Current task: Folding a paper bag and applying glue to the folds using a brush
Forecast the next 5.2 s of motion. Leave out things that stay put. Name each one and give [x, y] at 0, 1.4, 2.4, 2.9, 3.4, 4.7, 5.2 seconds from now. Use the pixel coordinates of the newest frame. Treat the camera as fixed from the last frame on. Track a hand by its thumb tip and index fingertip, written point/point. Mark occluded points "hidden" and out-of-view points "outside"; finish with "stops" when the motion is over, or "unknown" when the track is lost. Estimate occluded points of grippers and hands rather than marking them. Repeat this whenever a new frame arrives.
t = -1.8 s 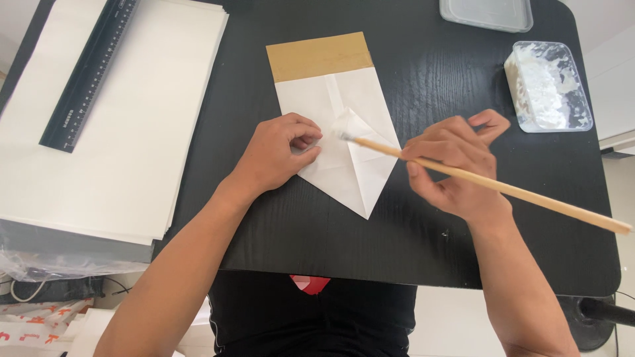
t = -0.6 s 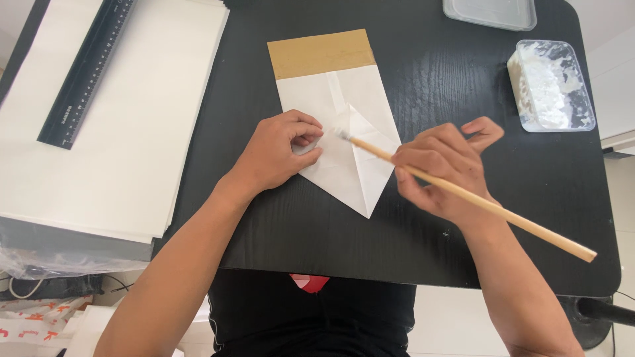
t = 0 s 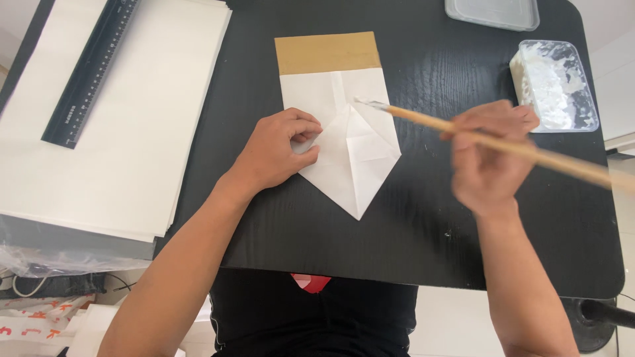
wooden glue brush: [501, 144] [526, 110] outside [601, 151] stops
left hand: [314, 148]/[323, 136] [309, 151]/[317, 127] [313, 150]/[320, 134] [313, 152]/[319, 135] [312, 150]/[319, 133] [316, 151]/[328, 143] [311, 151]/[323, 149]
right hand: [458, 127]/[462, 130] [473, 102]/[467, 106] [620, 122]/[628, 122] [564, 176]/[572, 166] unknown

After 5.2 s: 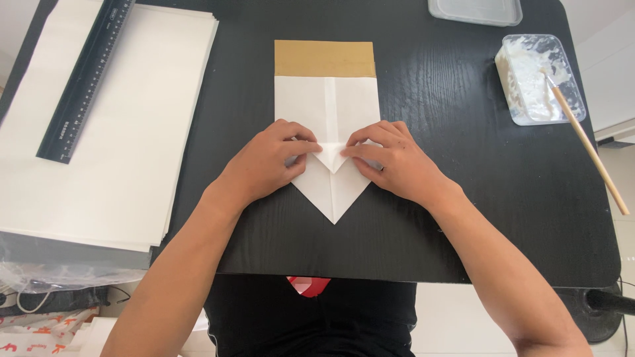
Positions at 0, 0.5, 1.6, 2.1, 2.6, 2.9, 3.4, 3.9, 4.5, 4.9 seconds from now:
left hand: [303, 156]/[314, 154] [303, 158]/[316, 151] [309, 161]/[323, 164] [312, 168]/[324, 178] [312, 165]/[324, 178] [304, 163]/[314, 169] [312, 165]/[317, 170] [318, 174]/[321, 180] [316, 170]/[323, 173] [316, 164]/[326, 162]
right hand: [356, 159]/[346, 156] [359, 160]/[344, 152] [360, 169]/[348, 173] [363, 165]/[349, 170] [360, 170]/[347, 176] [354, 174]/[341, 181] [357, 173]/[342, 182] [369, 166]/[350, 171] [360, 171]/[346, 179] [375, 160]/[350, 154]

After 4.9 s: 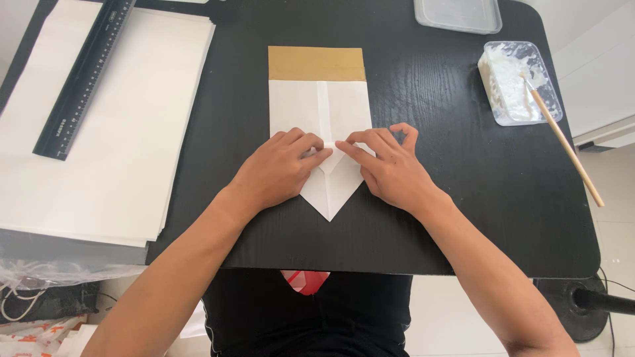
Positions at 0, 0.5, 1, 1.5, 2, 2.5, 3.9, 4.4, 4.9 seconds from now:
white paper bag with brown band: [320, 122] [321, 121] [319, 123] [320, 126] [322, 132] [327, 143] [323, 195] stops
left hand: [309, 159]/[319, 158] [314, 164]/[320, 172] [308, 167]/[318, 174] [280, 196]/[294, 190] [282, 213]/[309, 215] [287, 240]/[323, 238] [328, 282]/[334, 275] [307, 284]/[307, 279] [335, 283]/[337, 270]
right hand: [366, 155]/[342, 149] [359, 163]/[338, 171] [358, 166]/[339, 172] [374, 192]/[359, 186] [349, 242]/[333, 223] [341, 274]/[322, 243] [356, 271]/[355, 269] [357, 274]/[356, 277] [356, 273]/[355, 275]

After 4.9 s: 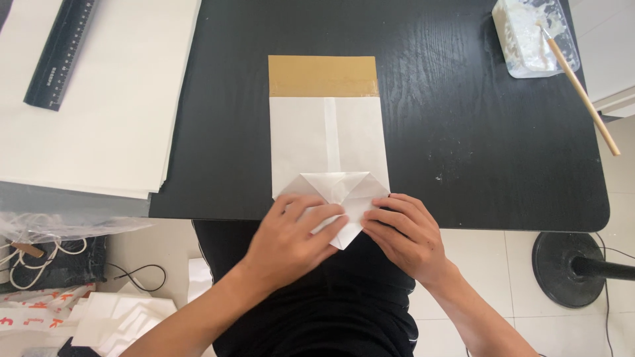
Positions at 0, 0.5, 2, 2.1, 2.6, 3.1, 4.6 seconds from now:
white paper bag with brown band: [328, 145] [329, 141] [329, 125] [327, 123] [323, 113] [323, 108] [328, 104]
left hand: [341, 234]/[343, 220] [361, 228]/[348, 238] [318, 203]/[303, 207] [318, 199]/[304, 204] [319, 181]/[328, 167] [316, 172]/[333, 157] [312, 182]/[311, 172]
right hand: [363, 224]/[362, 226] [363, 225]/[364, 226] [363, 201]/[366, 203] [362, 196]/[365, 199] [361, 181]/[367, 186] [339, 205]/[338, 182] [376, 199]/[393, 156]

